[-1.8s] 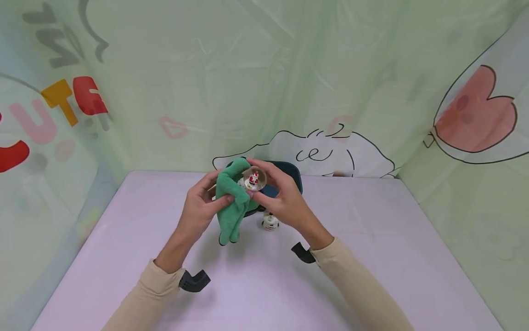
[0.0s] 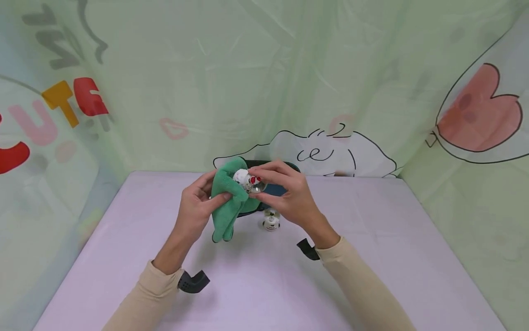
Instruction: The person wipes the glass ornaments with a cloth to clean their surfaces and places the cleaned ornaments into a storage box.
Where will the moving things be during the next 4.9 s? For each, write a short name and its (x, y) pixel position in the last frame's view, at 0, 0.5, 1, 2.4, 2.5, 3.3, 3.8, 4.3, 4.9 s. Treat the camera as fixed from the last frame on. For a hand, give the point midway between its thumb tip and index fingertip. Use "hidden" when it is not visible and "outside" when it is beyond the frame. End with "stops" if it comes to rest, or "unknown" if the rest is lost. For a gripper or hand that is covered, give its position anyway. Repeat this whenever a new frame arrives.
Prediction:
green cleaning cloth: (229, 196) (224, 193) (231, 200) (230, 196) (230, 198) (224, 208) (213, 215) (197, 221) (187, 228)
snow globe with red figure: (250, 181) (251, 192) (252, 183) (250, 184) (250, 182) (249, 174) stops
left hand: (241, 182) (235, 178) (244, 188) (240, 179) (241, 182) (232, 193) (220, 198) (204, 203) (193, 210)
right hand: (263, 186) (263, 196) (265, 185) (264, 187) (263, 185) (262, 174) (259, 171) (259, 169) (258, 174)

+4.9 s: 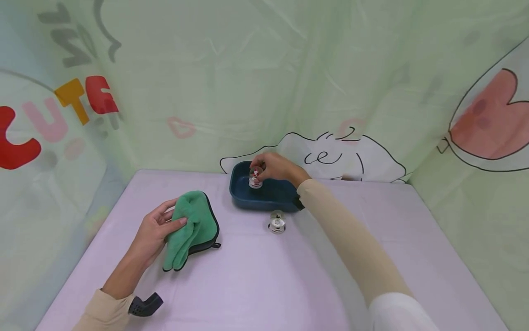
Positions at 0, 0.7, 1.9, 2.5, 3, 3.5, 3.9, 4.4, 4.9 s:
green cleaning cloth: (193, 228) (197, 227) (218, 207) (233, 204) (242, 203) (242, 201) (250, 200) stops
snow globe with green and white figure: (277, 222) (277, 222) (277, 222) (277, 222) (280, 224) (280, 222) (281, 201) (280, 197) (270, 191)
left hand: (200, 210) (203, 209) (226, 191) (241, 189) (251, 189) (252, 189) (263, 189) (271, 189) (266, 185)
right hand: (265, 176) (270, 179) (288, 211) (293, 221) (290, 226) (289, 222) (288, 197) (284, 198) (282, 194)

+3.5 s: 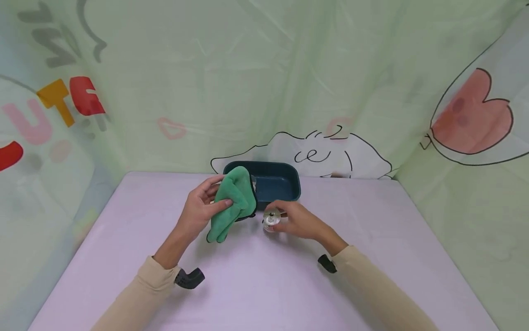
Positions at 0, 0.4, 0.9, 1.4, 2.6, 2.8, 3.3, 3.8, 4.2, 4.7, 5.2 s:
green cleaning cloth: (233, 200) (241, 199) (245, 200) (243, 199) (242, 197) (241, 194) (239, 201) (238, 203) (240, 203) (240, 202) (237, 198)
snow globe with green and white figure: (271, 220) (271, 199) (270, 196) (260, 190) (258, 188) (256, 186) (254, 191) (256, 188) (256, 190) (256, 189) (257, 186)
left hand: (243, 189) (253, 188) (261, 188) (256, 184) (257, 188) (255, 187) (253, 186) (251, 184) (252, 184) (254, 187) (254, 189)
right hand: (280, 220) (278, 196) (274, 196) (272, 193) (273, 188) (270, 187) (268, 194) (270, 192) (272, 191) (269, 192) (271, 187)

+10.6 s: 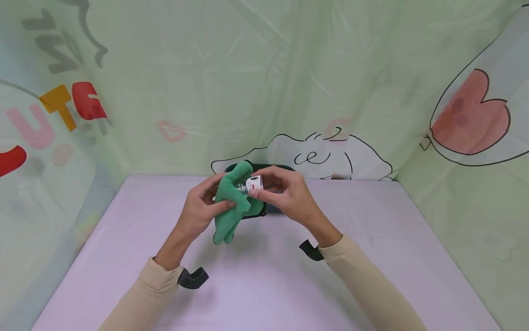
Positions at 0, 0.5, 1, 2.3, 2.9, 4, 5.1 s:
right hand: (265, 186) (264, 187) (264, 192) (268, 193) (265, 196) (264, 193) (270, 197)

